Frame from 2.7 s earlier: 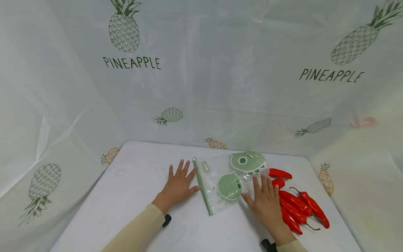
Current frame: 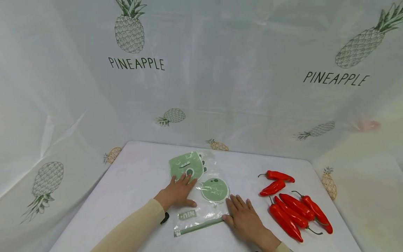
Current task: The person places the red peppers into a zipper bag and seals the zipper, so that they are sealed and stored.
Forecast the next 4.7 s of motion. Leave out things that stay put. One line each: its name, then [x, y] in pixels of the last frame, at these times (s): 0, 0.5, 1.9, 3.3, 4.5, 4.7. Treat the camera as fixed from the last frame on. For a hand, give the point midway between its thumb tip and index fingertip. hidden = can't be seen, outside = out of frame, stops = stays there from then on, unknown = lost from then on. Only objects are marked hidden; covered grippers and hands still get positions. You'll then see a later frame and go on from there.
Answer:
clear zipper bag with green dinosaur print: [198, 190] [191, 199] [176, 204] stops
red pepper: [285, 221] [285, 221] [285, 221] [282, 219] [272, 213] [272, 212]
left hand: [196, 195] [187, 211] [191, 215] [216, 200] [213, 199] [211, 198]
right hand: [225, 213] [224, 201] [219, 188] [289, 218] [277, 212] [278, 210]

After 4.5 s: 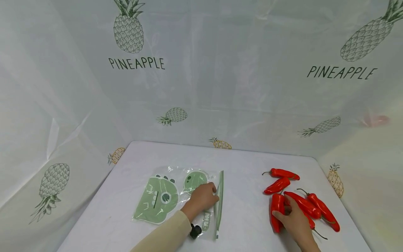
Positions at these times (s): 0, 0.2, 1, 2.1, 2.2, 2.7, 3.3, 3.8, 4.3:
clear zipper bag with green dinosaur print: [179, 201] [179, 201] [179, 200] [178, 198] [178, 198] [178, 197] [182, 198] [186, 196] [190, 186]
red pepper: [277, 212] [277, 211] [278, 211] [277, 210] [276, 210] [253, 200] [222, 193] [223, 196] [224, 199]
left hand: [216, 198] [215, 197] [216, 194] [214, 190] [214, 190] [214, 189] [218, 191] [218, 186] [220, 185]
right hand: [282, 210] [283, 208] [282, 208] [281, 206] [280, 205] [256, 194] [224, 185] [224, 188] [222, 190]

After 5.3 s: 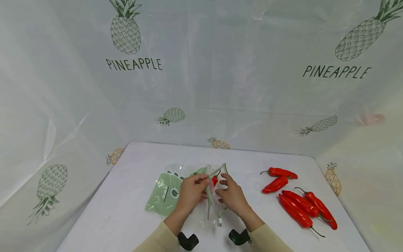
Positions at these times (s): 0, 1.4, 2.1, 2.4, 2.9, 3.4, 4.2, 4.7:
red pepper: [296, 212] [296, 212] [296, 212] [296, 212] [293, 210] [290, 209] [279, 205] [268, 190]
right hand: [219, 184] [247, 185] [283, 190] [298, 196] [308, 208] [300, 210] [285, 205] [274, 191]

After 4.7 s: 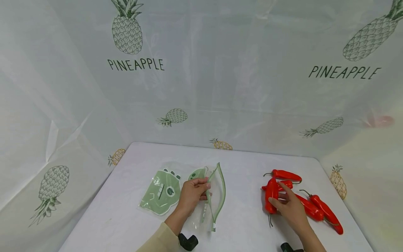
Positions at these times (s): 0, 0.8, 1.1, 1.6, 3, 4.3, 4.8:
red pepper: [272, 195] [251, 184] [243, 182] [229, 179] [219, 187] [211, 185] [211, 186]
right hand: [278, 194] [256, 182] [247, 180] [232, 176] [219, 183] [237, 178] [256, 178]

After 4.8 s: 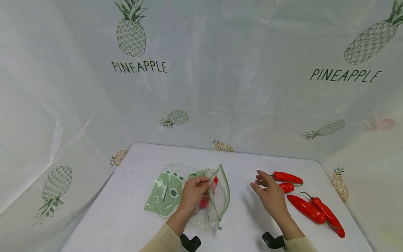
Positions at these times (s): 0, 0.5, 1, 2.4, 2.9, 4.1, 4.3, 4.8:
red pepper: [307, 209] [307, 209] [307, 209] [295, 201] [282, 196] [252, 181] [250, 181] [242, 180]
right hand: [258, 180] [291, 190] [314, 199] [298, 201] [287, 194] [257, 182] [254, 181] [246, 179]

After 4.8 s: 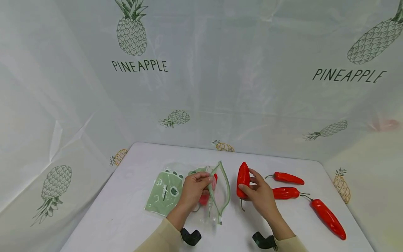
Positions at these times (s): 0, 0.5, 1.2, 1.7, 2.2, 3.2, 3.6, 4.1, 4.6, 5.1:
red pepper: [213, 183] [215, 183] hidden hidden [206, 203] [205, 204] [204, 203] [200, 203] stops
red pepper: [243, 181] [231, 182] [228, 179] [222, 186] [220, 188] [222, 185] [216, 181] hidden hidden hidden
left hand: [214, 180] [216, 177] [220, 178] [218, 172] [216, 173] [217, 176] [220, 175] [214, 172] [214, 173] [217, 175]
right hand: [246, 180] [233, 181] [231, 178] [219, 185] [217, 186] [221, 182] [218, 179] [220, 180] [225, 175] [230, 175]

